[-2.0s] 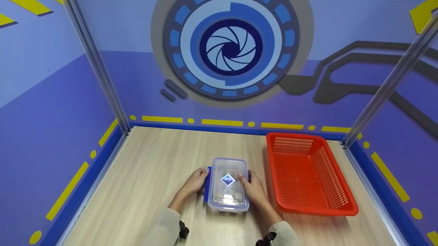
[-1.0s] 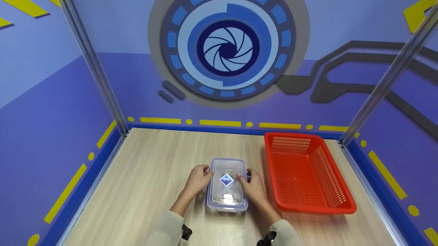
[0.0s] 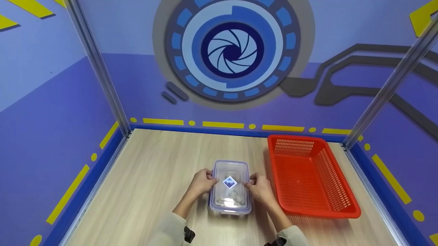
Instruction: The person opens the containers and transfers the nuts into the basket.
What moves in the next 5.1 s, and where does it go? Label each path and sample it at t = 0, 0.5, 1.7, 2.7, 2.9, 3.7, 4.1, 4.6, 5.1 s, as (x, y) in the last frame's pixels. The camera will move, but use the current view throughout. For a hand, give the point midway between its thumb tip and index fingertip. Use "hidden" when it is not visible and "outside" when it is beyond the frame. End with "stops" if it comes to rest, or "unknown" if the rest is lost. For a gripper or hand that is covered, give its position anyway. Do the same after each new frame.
clear plastic lid with blue rim: (230, 185) (230, 186) (230, 182) (221, 166) (218, 160) (203, 153) (196, 149) (194, 159) (183, 167)
left hand: (217, 179) (218, 180) (218, 176) (206, 159) (202, 155) (185, 145) (176, 142) (174, 155) (169, 164)
right hand: (249, 183) (250, 184) (251, 183) (242, 165) (238, 160) (224, 155) (222, 153) (218, 159) (207, 168)

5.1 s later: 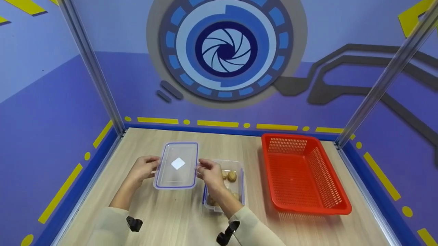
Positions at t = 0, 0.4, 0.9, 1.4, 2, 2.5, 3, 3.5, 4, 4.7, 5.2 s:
clear plastic lid with blue rim: (177, 165) (173, 170) (169, 175) (167, 181) (168, 185) stops
left hand: (163, 163) (159, 167) (155, 172) (153, 177) (155, 182) (154, 183) (154, 183) (154, 182) (167, 167) (197, 161) (209, 165)
right hand: (201, 166) (196, 175) (191, 182) (189, 187) (188, 191) (188, 191) (188, 192) (185, 188) (183, 181) (204, 177) (215, 183)

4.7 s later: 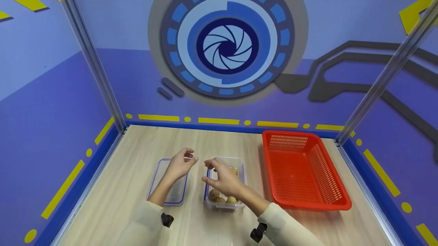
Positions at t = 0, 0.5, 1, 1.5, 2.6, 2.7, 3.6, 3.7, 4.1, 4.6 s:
walnut: (214, 194) (214, 194) (214, 194) (214, 194) (214, 194) (214, 194) (214, 191) (214, 191) (214, 189) (222, 180)
left hand: (198, 158) (210, 162) (213, 166) stops
right hand: (205, 173) (216, 179) (217, 187) (216, 193) (215, 195) (215, 195) (216, 193) (216, 193) (217, 192) (225, 183)

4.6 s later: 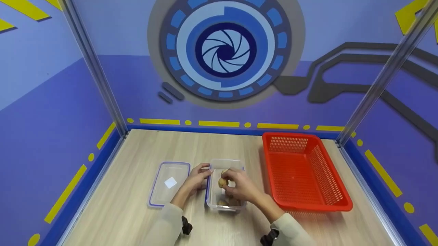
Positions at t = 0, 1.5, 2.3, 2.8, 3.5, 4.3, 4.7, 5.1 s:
walnut: (222, 182) (274, 158) (277, 162) (277, 163) (276, 165) hidden hidden (301, 175)
right hand: (225, 185) (277, 159) (280, 163) (280, 164) (279, 166) (279, 164) (278, 159) (267, 155)

